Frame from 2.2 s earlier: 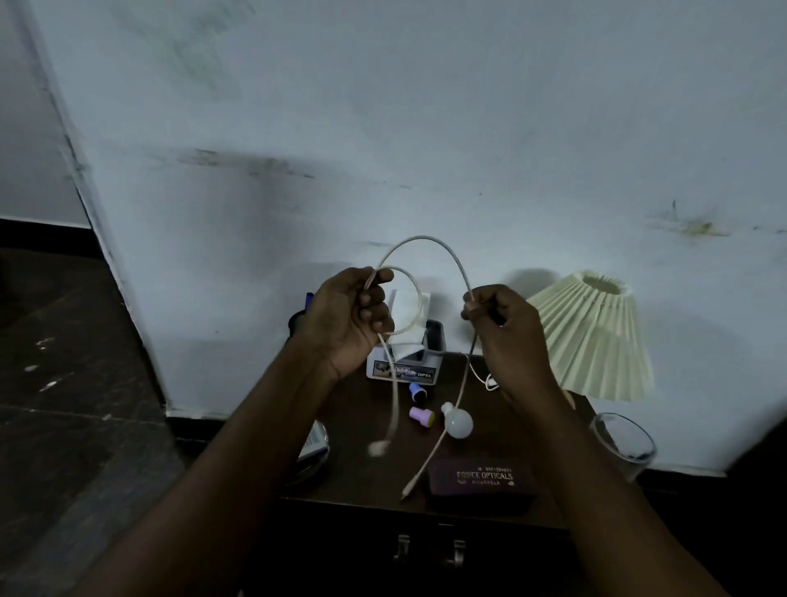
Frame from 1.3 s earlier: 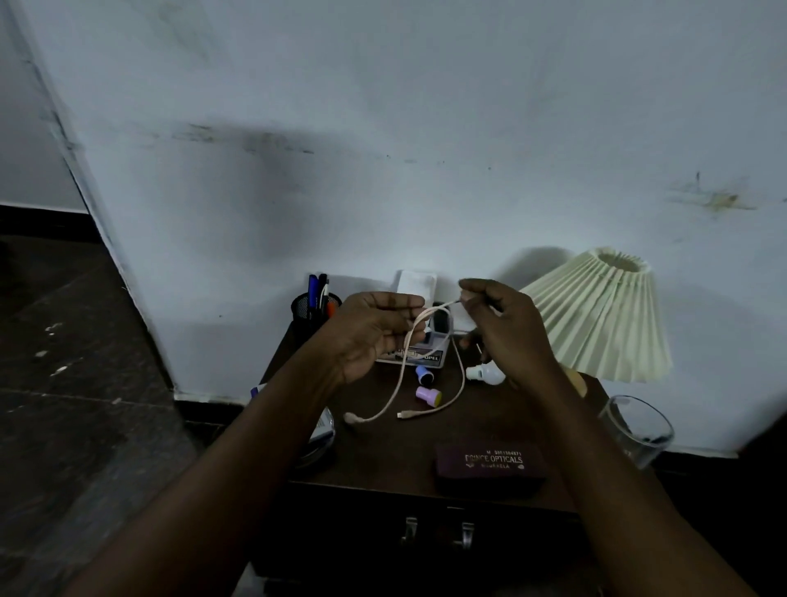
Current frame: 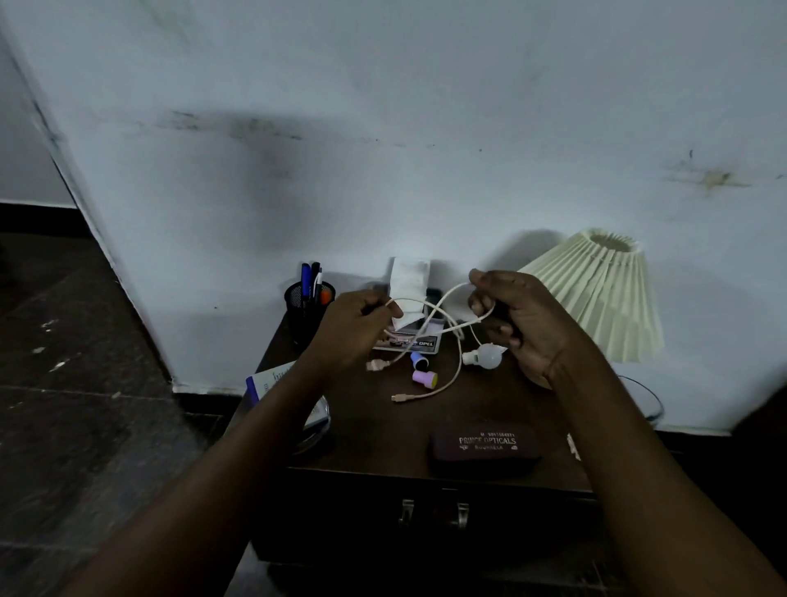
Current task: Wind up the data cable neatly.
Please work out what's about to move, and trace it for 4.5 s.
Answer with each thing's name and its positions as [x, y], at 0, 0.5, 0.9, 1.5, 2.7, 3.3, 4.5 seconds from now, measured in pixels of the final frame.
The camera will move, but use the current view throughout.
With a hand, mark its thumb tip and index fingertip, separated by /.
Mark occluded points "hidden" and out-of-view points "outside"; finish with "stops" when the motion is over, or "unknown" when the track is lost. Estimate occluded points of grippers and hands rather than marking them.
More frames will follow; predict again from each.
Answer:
cream data cable: [433, 322] [438, 317] [442, 336] [398, 325] [386, 316] [405, 321] [365, 298]
left hand: [385, 308]/[402, 315] [370, 318]/[382, 331] [360, 328]/[363, 347] [409, 246]/[426, 255] [359, 233]/[391, 224] [410, 303]/[433, 314] [353, 255]/[382, 252]
right hand: [474, 271]/[486, 302] [505, 259]/[508, 283] [497, 279]/[482, 279] [405, 318]/[403, 344] [392, 322]/[373, 314] [429, 279]/[436, 291] [375, 329]/[368, 348]

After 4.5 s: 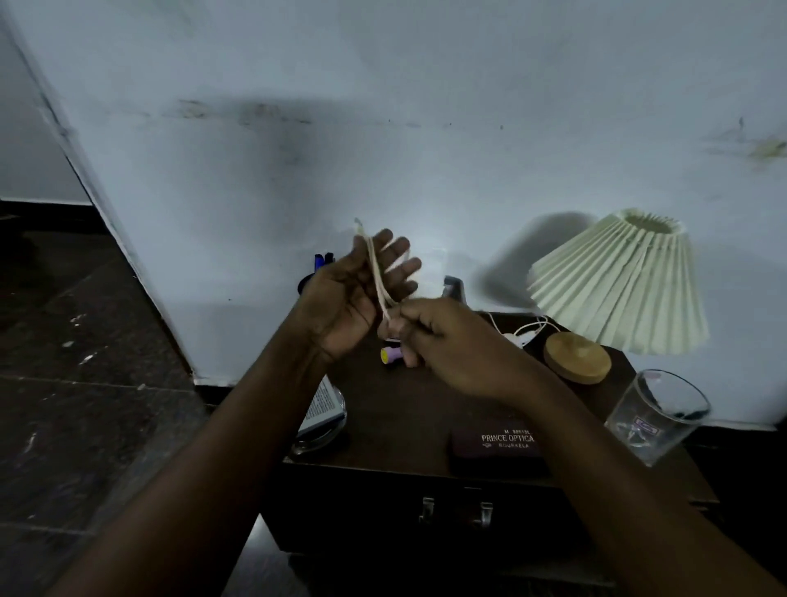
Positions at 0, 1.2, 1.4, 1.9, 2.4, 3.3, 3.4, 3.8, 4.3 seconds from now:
cream data cable: [380, 289] [452, 354] [438, 336] [429, 330] [451, 325] [432, 321] [434, 321] [435, 312] [446, 309]
left hand: [367, 243]/[398, 240] [466, 339]/[444, 367] [444, 309]/[434, 340] [440, 286]/[442, 319] [359, 252]/[394, 260] [410, 300]/[420, 302] [414, 300]/[426, 306] [431, 330]/[426, 320] [409, 325]/[411, 322]
right hand: [391, 322]/[384, 342] [480, 282]/[436, 286] [446, 315]/[433, 301] [450, 312]/[441, 301] [474, 305]/[468, 299] [452, 300]/[449, 290] [455, 297]/[451, 288] [459, 293]/[458, 287] [473, 290]/[474, 288]

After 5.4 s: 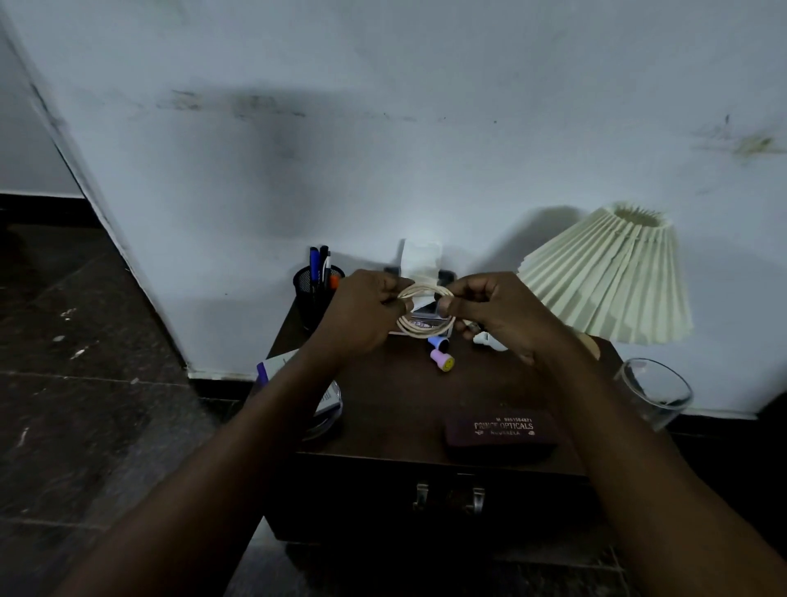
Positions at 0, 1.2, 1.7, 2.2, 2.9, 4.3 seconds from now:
cream data cable: [425, 310] [432, 310] [438, 318] [440, 322] [436, 319] [416, 311]
left hand: [410, 301]/[412, 284] [407, 291]/[425, 283] [420, 303]/[429, 296] [426, 318]/[433, 300] [422, 302]/[424, 294] [404, 293]/[412, 281]
right hand: [441, 302]/[438, 307] [445, 297]/[433, 298] [470, 293]/[456, 285] [476, 273]/[468, 269] [461, 298]/[462, 284] [437, 319]/[418, 314]

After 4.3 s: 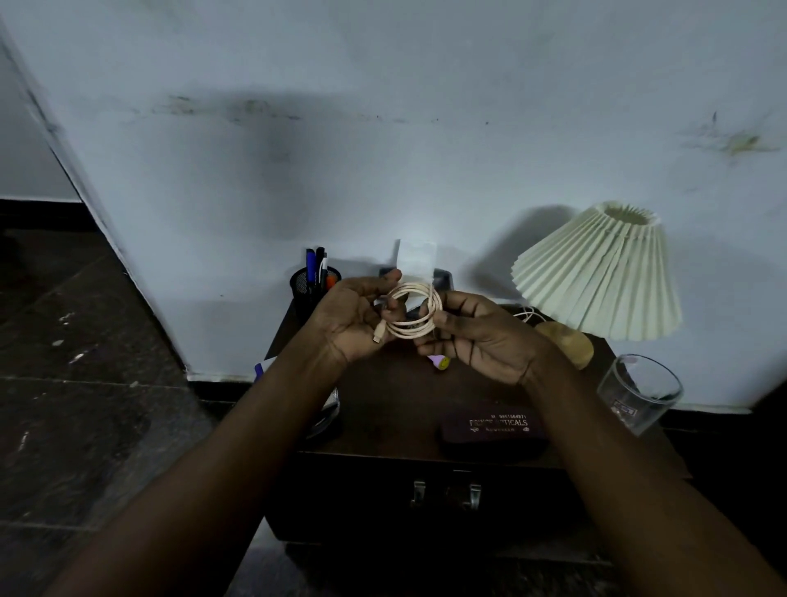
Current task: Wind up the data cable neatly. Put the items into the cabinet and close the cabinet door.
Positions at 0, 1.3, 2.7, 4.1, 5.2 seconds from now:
cream data cable: [411, 310] [423, 313] [418, 331] [417, 406] hidden
maroon glasses case: [494, 426] [494, 426] [494, 426] [463, 400] [470, 400]
left hand: [399, 293]/[407, 282] [409, 299]/[421, 298] [397, 314]/[413, 314] [404, 404]/[416, 363] [455, 346]/[444, 346]
right hand: [431, 318]/[412, 313] [448, 293]/[429, 303] [426, 334]/[420, 315] [464, 427]/[478, 395] [454, 335]/[436, 334]

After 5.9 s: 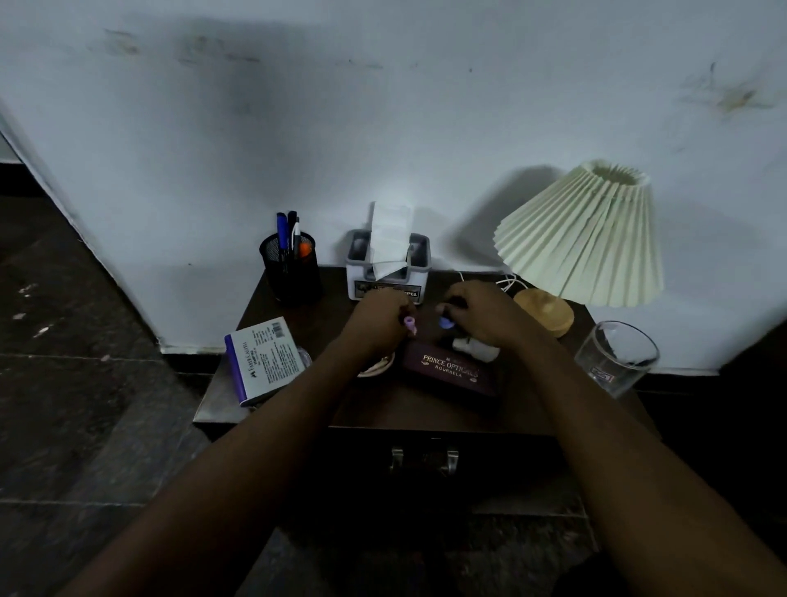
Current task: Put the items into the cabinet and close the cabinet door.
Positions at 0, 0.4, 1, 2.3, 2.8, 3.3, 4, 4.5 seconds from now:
maroon glasses case: [450, 370] [450, 370] [450, 370] [450, 373] [436, 378] [419, 382] stops
white and purple box: [264, 359] [264, 359] [264, 359] [533, 401] [521, 384] [524, 383] [551, 385] [551, 385]
clear drinking glass: [615, 358] [615, 358] [615, 358] [615, 358] [615, 358] [611, 367] [436, 288] [285, 337]
left hand: [411, 329]/[412, 325] [418, 325]/[409, 320] [322, 352]/[295, 295] [431, 397]/[450, 348] [416, 398]/[426, 352] [506, 419]/[511, 380] [308, 315]/[296, 291] [282, 423]/[255, 350]
right hand: [445, 308]/[448, 316] [447, 328]/[441, 327] [457, 308]/[448, 306] [546, 398]/[537, 398] [528, 424]/[534, 401] [563, 373]/[666, 333] [415, 303]/[473, 248] [252, 359]/[290, 289]

